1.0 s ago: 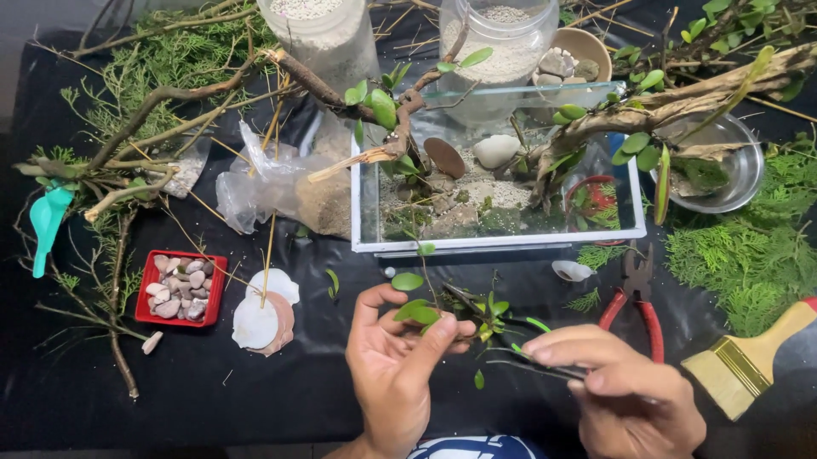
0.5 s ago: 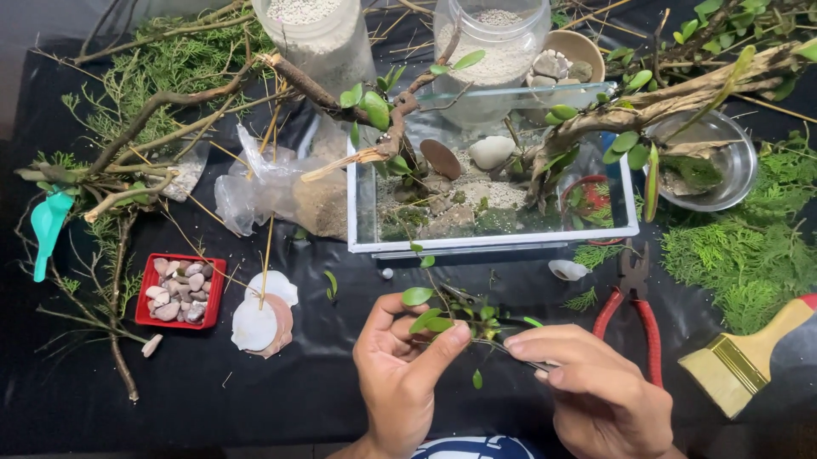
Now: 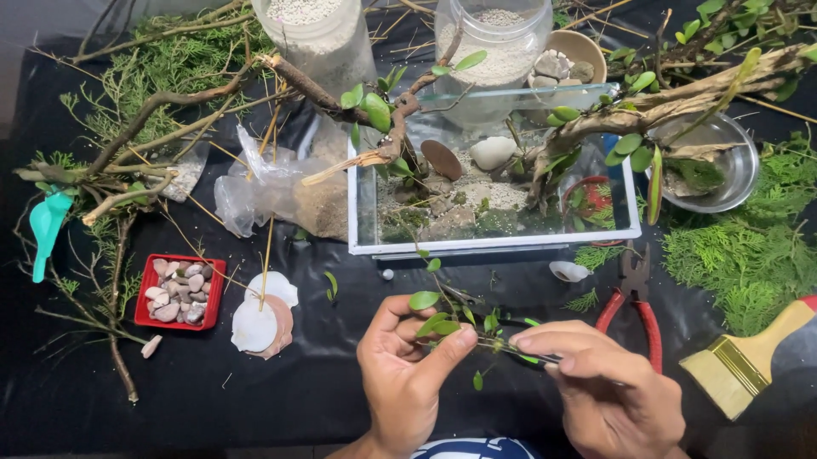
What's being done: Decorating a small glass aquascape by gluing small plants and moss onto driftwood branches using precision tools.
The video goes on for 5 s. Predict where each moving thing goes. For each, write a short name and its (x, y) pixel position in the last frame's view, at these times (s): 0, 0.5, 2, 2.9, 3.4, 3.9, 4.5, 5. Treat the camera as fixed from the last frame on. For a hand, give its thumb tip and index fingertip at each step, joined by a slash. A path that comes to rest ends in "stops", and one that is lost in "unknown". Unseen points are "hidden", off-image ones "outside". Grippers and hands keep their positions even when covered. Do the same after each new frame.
metal tweezers: (543, 360) (534, 362) (604, 330) (583, 308) (536, 326) (604, 314) (574, 311) (569, 306)
leafy green plant sprig: (440, 321) (447, 321) (458, 316) (480, 331) (491, 346) (490, 331) stops
thin twig with small leaves: (490, 331) (486, 326) (520, 364) stops
left hand: (472, 334)/(436, 311) (478, 336)/(443, 310) (472, 331)/(460, 322) (491, 351)/(483, 338) (499, 394)/(483, 359) (479, 363)/(460, 342) (491, 370)/(470, 350) (496, 374)/(478, 357)
right hand: (559, 368)/(565, 363) (549, 389)/(543, 373) (618, 331)/(635, 325) (598, 301)/(619, 310) (570, 354)/(556, 349) (635, 311)/(640, 297) (598, 307)/(600, 290) (591, 299)/(590, 288)

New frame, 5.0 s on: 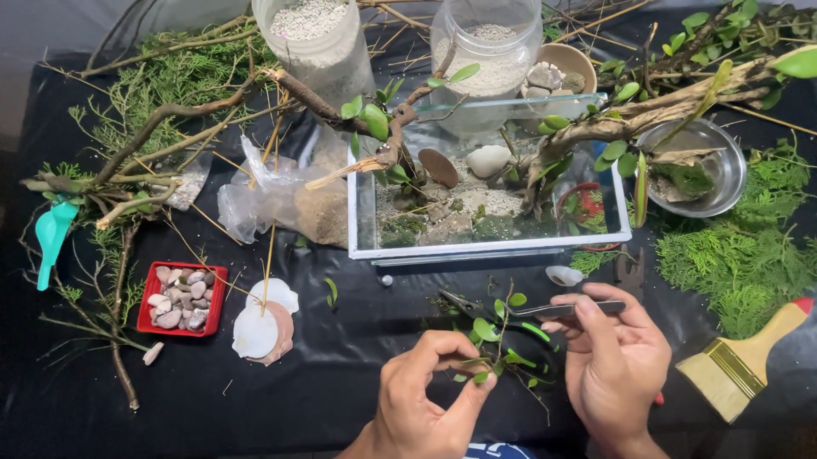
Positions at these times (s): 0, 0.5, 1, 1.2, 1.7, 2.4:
metal tweezers: (564, 309) (530, 338) (538, 308) (570, 314) (556, 311) (547, 321)
right hand: (586, 301)/(584, 291) (543, 367)/(540, 351) (554, 305)/(549, 299) (593, 305)/(593, 294) (579, 302)/(573, 290) (576, 316)/(574, 305)

